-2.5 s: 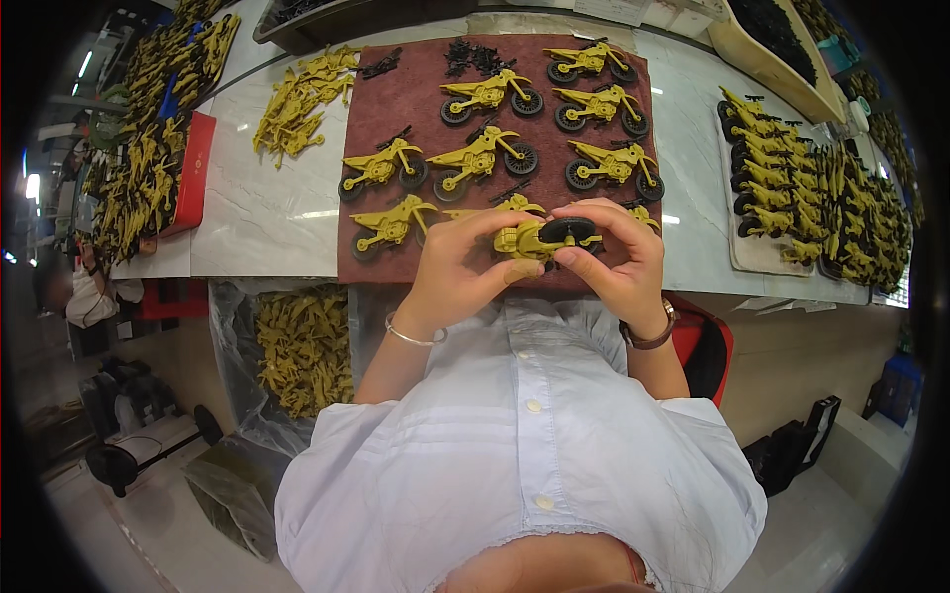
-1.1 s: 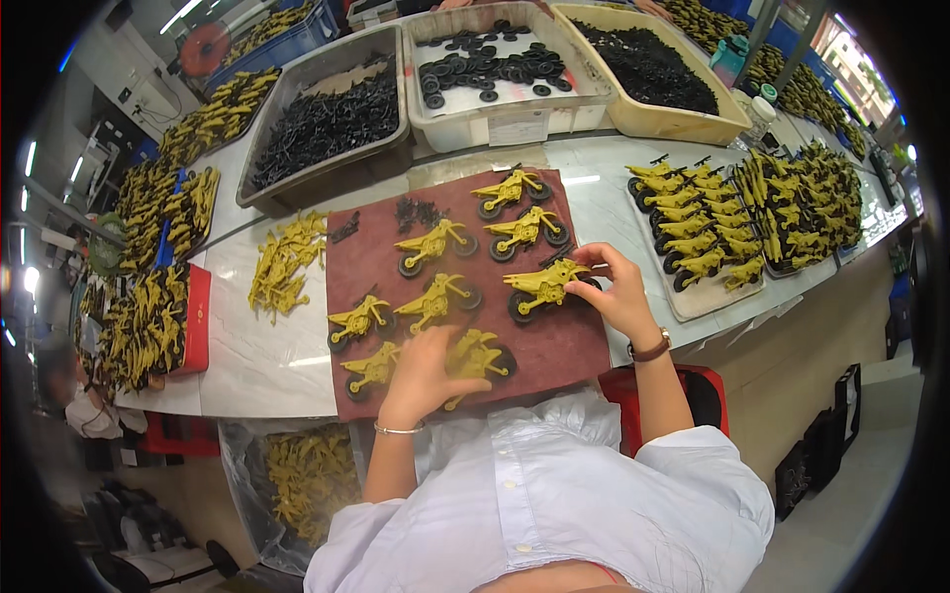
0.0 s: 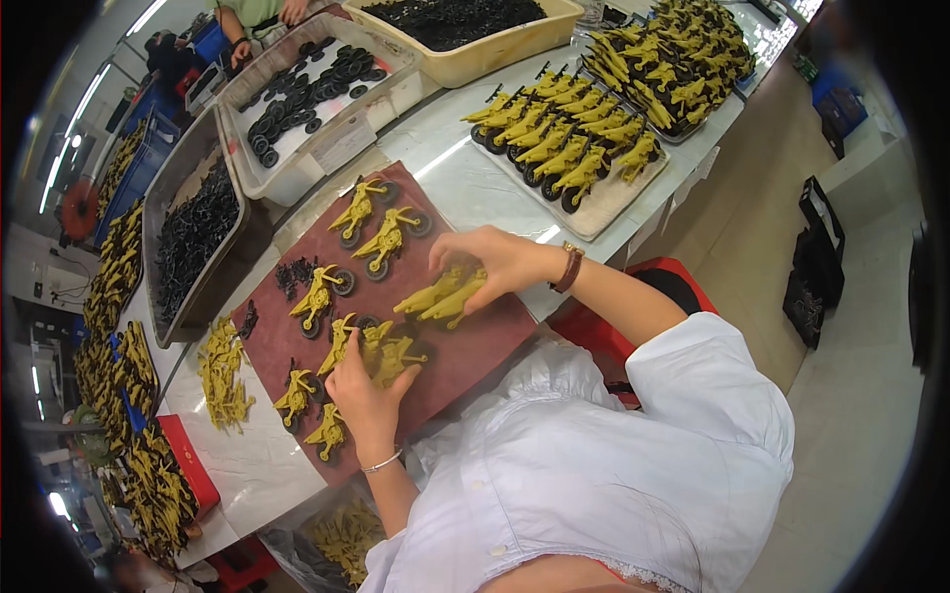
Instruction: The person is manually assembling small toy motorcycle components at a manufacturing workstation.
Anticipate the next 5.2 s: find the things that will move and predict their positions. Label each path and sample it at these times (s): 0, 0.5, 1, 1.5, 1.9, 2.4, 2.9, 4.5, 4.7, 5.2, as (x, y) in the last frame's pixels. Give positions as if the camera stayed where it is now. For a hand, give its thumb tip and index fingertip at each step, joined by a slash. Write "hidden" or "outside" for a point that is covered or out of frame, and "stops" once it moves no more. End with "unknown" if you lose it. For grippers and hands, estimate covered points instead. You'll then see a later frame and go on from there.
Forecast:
yellow toy motorcycle: (457, 301) (614, 201) (618, 201) (623, 198) (641, 182) (617, 211) (565, 72) (564, 76) stops
yellow toy motorcycle: (432, 292) (593, 190) stops
right hand: (473, 313)/(439, 267) (618, 213)/(602, 172) (630, 209)/(608, 171) (629, 209)/(623, 161) (646, 190)/(646, 165) (628, 219)/(619, 189) (569, 70)/(565, 56) (585, 80)/(569, 73) (577, 82)/(558, 66) (577, 79)/(563, 73)

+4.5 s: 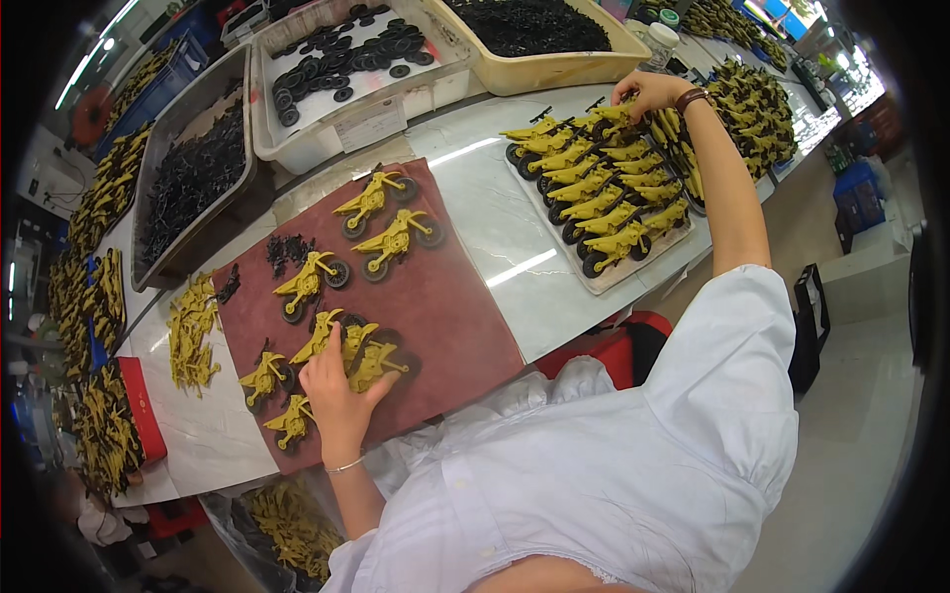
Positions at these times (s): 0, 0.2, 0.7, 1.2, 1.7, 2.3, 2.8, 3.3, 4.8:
yellow toy motorcycle: (377, 363) (377, 364) (376, 363) (378, 362) (378, 371) (411, 327) (440, 334) (442, 334) (631, 134)
yellow toy motorcycle: (358, 341) (357, 343) (356, 341) (360, 340) (362, 349) (390, 312) (429, 320) (430, 321) (623, 119)
left hand: (391, 378)/(336, 327) (392, 378)/(336, 326) (392, 378)/(335, 326) (395, 375)/(341, 324) (396, 389)/(344, 338) (415, 353)/(376, 309) (449, 356)/(421, 308) (444, 349)/(421, 311) (433, 372)/(403, 328)
right hand: (633, 126)/(619, 114) (625, 125)/(610, 104) (626, 123)/(613, 112) (631, 127)/(614, 108) (629, 133)/(605, 98) (563, 170)/(553, 116) (473, 333)/(429, 301) (458, 335)/(423, 306) (653, 154)/(623, 109)

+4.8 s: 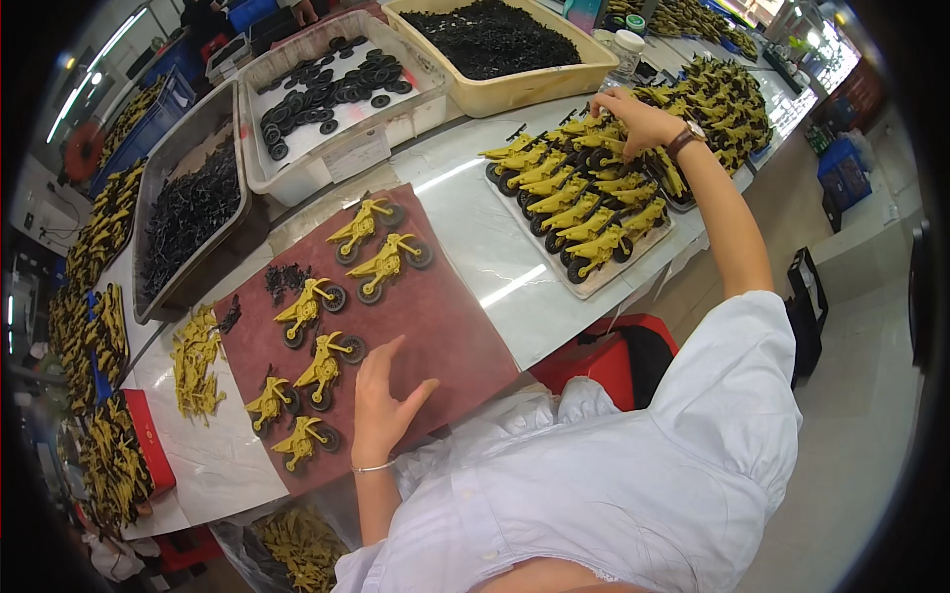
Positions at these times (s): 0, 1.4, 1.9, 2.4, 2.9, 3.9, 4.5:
yellow toy motorcycle: (364, 225) (364, 225) (364, 225) (367, 217) (359, 231) (623, 168) (621, 168)
yellow toy motorcycle: (387, 262) (387, 262) (397, 268) (372, 229) (370, 241) (632, 182) (633, 201)
left hand: (433, 385)/(401, 345) (319, 433)/(285, 416) (323, 464)/(296, 443) (327, 460)/(301, 447) (323, 452)/(296, 438) stops
right hand: (629, 160)/(596, 119) (433, 246)/(424, 227) (415, 274)/(385, 253) (393, 230)/(362, 207) (411, 236)/(373, 223) (662, 190)/(644, 165) (658, 199)/(643, 186)

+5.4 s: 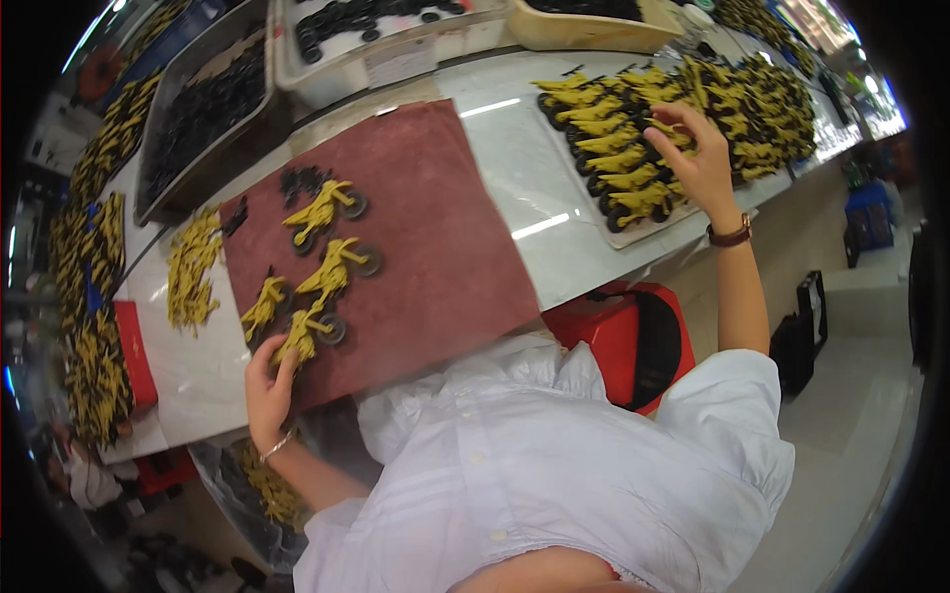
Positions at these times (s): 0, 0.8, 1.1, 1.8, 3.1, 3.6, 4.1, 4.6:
yellow toy motorcycle: (324, 211) (324, 211) (316, 212) (445, 244) (623, 113) (612, 114) (616, 119) (622, 122)
yellow toy motorcycle: (337, 270) (327, 237) (327, 224) (447, 278) (623, 129) (614, 130) (620, 134) (623, 137)
yellow toy motorcycle: (267, 307) (267, 302) (271, 311) (460, 52) (593, 80) stops
yellow toy motorcycle: (306, 335) (284, 314) (289, 320) (471, 66) (596, 97) (598, 98) stops
left hand: (293, 353)/(289, 342) (278, 332)/(258, 306) (291, 336)/(263, 288) (464, 93)/(448, 49) (581, 77)/(578, 81) (589, 93)/(578, 88) (597, 88)/(576, 70) (592, 88)/(558, 56)
right hand: (651, 133)/(658, 110) (352, 237)/(344, 192) (340, 226)/(335, 150) (478, 281)/(460, 227) (651, 128)/(634, 78) (639, 122)/(650, 82) (643, 136)/(653, 117) (654, 138)/(667, 117)

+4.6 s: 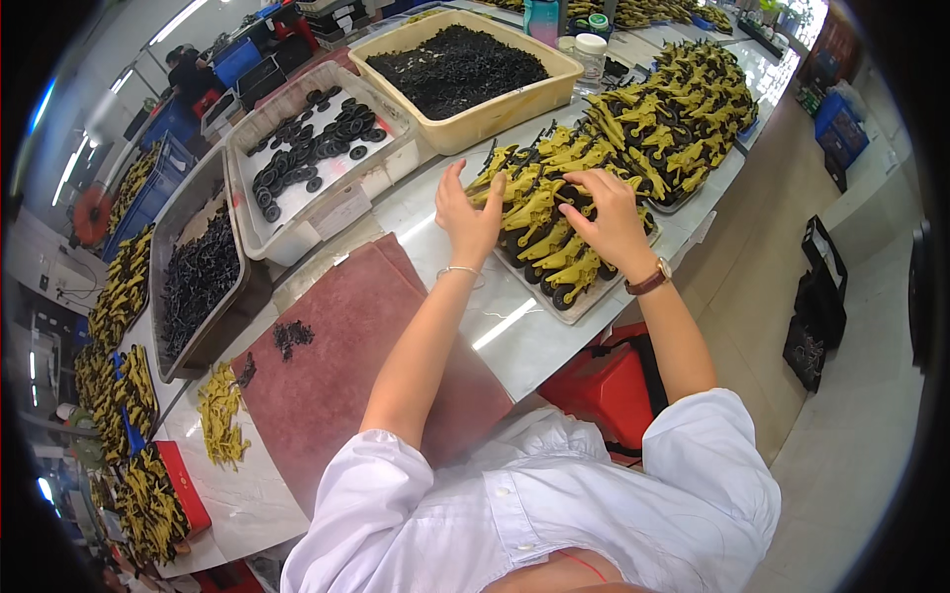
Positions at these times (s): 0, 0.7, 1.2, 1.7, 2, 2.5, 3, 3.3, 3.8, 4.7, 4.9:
handful of yellow plastic body parts: hidden hidden hidden hidden hidden hidden (351, 591) outside (279, 543) (312, 443) (312, 443)
left hand: (498, 182)/(461, 163) (307, 447)/(300, 439) (357, 588)/outside (348, 570)/(334, 592) (346, 571)/outside (354, 570)/(341, 585) (358, 580)/(346, 589) outside (292, 553)/(260, 544) (315, 560)/(297, 562) (374, 563)/(325, 547)
right hand: (567, 207)/(571, 181) (514, 293)/(516, 271) (377, 404)/(360, 388) (372, 399)/(356, 383) (374, 398)/(358, 382) (370, 398)/(358, 384) (366, 406)/(356, 393) (364, 410)/(354, 398) (363, 411)/(356, 400) (363, 394)/(354, 373) (365, 392)/(357, 371)

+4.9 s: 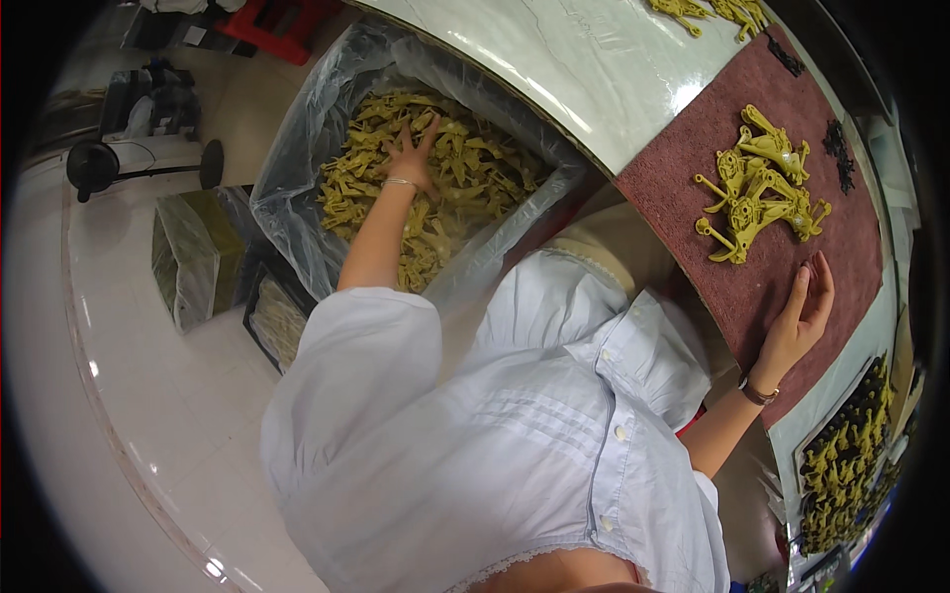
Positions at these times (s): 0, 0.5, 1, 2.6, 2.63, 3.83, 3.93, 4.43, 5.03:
handful of yellow plastic body parts: hidden hidden (433, 148) (823, 334) stops
yellow plastic body part: hidden hidden hidden hidden hidden hidden hidden (770, 123) (837, 224)
left hand: (440, 191)/(436, 120) (432, 203)/(444, 137) (434, 181)/(435, 127) (788, 304)/(850, 312) (784, 299)/(846, 299) (457, 173)/(440, 159) (437, 167)/(433, 165) (768, 126)/(783, 95) (812, 281)/(836, 250)
right hand: (804, 274)/(818, 258) (805, 276)/(819, 260) (802, 275)/(816, 259) (827, 352)/(847, 347) (825, 351)/(846, 348) (817, 380)/(836, 383) (817, 384)/(834, 387) (789, 350)/(822, 336) (827, 340)/(851, 327)

